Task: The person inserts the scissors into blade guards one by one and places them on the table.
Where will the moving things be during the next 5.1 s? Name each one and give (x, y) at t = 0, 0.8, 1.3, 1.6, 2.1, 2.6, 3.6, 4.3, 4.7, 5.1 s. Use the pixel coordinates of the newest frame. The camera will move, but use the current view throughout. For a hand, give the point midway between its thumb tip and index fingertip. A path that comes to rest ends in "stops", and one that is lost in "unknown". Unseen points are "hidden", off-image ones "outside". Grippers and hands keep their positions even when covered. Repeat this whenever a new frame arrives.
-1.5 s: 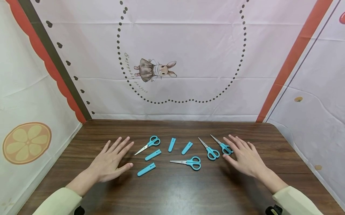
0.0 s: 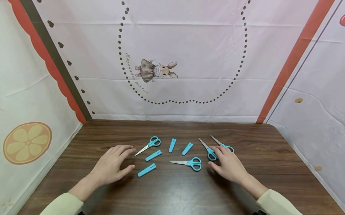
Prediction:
left hand: (132, 159) (136, 166) (139, 170) (139, 172) (140, 174) stops
right hand: (208, 155) (200, 158) (195, 162) (193, 163) (192, 164) (192, 165) (191, 163) stops

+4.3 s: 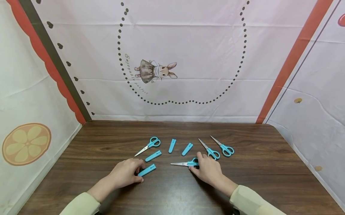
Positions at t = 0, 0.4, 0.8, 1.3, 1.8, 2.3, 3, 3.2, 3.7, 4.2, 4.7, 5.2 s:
blue-handled scissors: (189, 164) (188, 164) (189, 163) (188, 163) (189, 162) (190, 160) (192, 157) (193, 156) stops
blue blade guard: (147, 170) (147, 170) (147, 170) (147, 170) (148, 171) (147, 171) (149, 165) (150, 164) (151, 161) (153, 159) (154, 157) (156, 158)
left hand: (141, 176) (142, 176) (142, 175) (141, 175) (140, 175) (139, 174) (142, 169) (143, 167) (144, 164) (146, 161) (148, 160) (150, 160)
right hand: (192, 165) (192, 164) (192, 162) (192, 162) (193, 162) (194, 160) (196, 156) (197, 156) stops

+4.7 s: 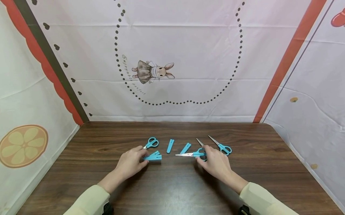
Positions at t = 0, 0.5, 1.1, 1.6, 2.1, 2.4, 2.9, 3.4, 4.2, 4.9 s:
blue-handled scissors: (194, 155) (192, 155) (190, 156) (189, 157) (189, 156) (188, 156) (187, 157) stops
blue blade guard: (153, 158) (155, 158) (158, 158) (161, 159) (163, 158) (165, 157) (167, 158) (169, 159) stops
left hand: (146, 161) (148, 160) (151, 161) (155, 161) (157, 161) (157, 159) (159, 160) (161, 161) stops
right hand: (198, 154) (197, 154) (195, 156) (194, 155) (194, 156) (193, 156) (191, 156) stops

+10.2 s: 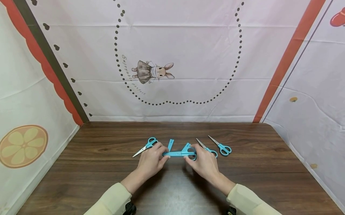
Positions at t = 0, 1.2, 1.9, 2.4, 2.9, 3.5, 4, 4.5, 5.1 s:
blue-handled scissors: (182, 153) (180, 159) (175, 162) (172, 164) stops
blue blade guard: (173, 154) (171, 159) (165, 163) (162, 165) stops
left hand: (167, 155) (164, 160) (158, 166) (155, 167) (153, 168) stops
right hand: (186, 152) (183, 157) (179, 161) (175, 163) stops

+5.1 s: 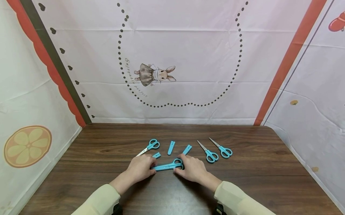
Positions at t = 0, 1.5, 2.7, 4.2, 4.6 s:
blue blade guard: (156, 156) (153, 158) (154, 158) (145, 161) (144, 160)
left hand: (152, 170) (149, 162) (148, 161) (139, 164) (138, 164)
right hand: (174, 164) (176, 156) (170, 149) (161, 143) (157, 142)

